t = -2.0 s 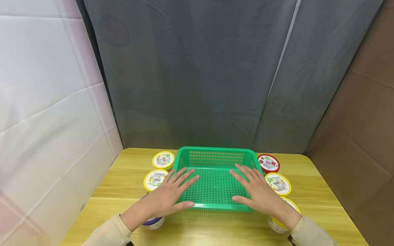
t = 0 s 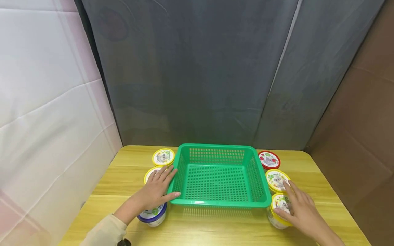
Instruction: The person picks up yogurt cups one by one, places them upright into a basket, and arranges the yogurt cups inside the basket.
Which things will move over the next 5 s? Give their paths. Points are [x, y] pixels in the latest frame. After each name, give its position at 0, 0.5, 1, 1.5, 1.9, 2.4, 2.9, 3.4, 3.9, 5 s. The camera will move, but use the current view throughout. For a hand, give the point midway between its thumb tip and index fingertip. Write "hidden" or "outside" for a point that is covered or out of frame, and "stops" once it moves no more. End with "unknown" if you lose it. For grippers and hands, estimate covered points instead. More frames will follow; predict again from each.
yogurt cup with yellow lid: [281, 210] [281, 210] [281, 210] [281, 210] [282, 210] [286, 207] [289, 201] [290, 188] [278, 177] [239, 170]
right hand: [269, 193] [271, 200] [272, 204] [272, 204] [273, 205] [276, 202] [279, 196] [280, 185] [268, 175] [229, 167]

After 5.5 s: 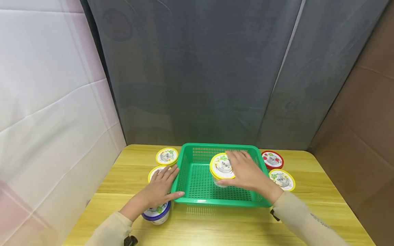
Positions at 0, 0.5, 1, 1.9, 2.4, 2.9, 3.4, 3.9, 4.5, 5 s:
yogurt cup with yellow lid: [222, 169] [207, 173] [197, 179] [193, 184] stops
right hand: [213, 166] [197, 171] [187, 176] [183, 181] [183, 181] [183, 181] [183, 181] [187, 175] [198, 164] unknown

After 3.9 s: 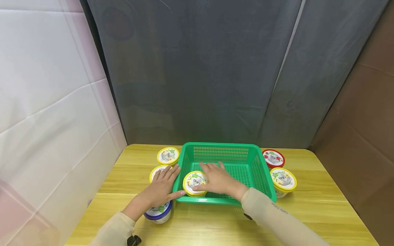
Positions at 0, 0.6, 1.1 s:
right hand: [188, 174] [199, 163] unknown

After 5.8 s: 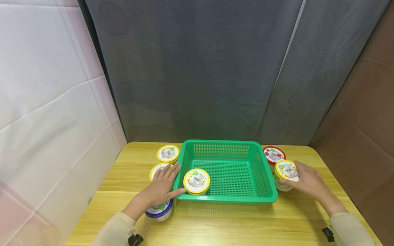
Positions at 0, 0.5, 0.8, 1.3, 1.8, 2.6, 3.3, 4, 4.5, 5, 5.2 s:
yogurt cup with yellow lid: [286, 174] [290, 167] [289, 162] [286, 155] [278, 151] [256, 155] [242, 164] [230, 175] [226, 179] stops
right hand: [277, 170] [281, 163] [280, 159] [278, 152] [269, 149] [246, 154] [232, 161] [220, 172] [216, 176] [214, 178] [214, 178]

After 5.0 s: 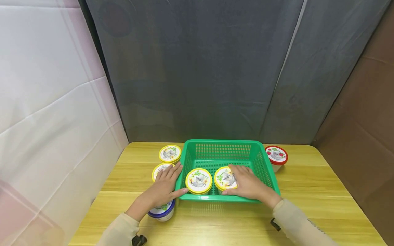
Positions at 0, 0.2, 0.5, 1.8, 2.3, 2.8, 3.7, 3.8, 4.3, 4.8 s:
right hand: [216, 178] [216, 178] [215, 179] [215, 179] [215, 179] [215, 178] [236, 156] [239, 154] [256, 143] [267, 144]

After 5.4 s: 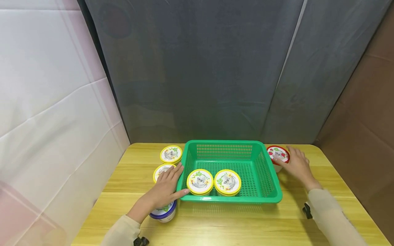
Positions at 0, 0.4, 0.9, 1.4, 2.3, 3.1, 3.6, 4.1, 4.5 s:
yogurt cup with red lid: [278, 156] [277, 157] [277, 156] [278, 156] [286, 148] [278, 136] [266, 143] [258, 159] [257, 170]
right hand: [271, 151] [270, 153] [269, 154] [270, 154] [280, 144] [271, 134] [260, 141] [251, 156] [249, 167]

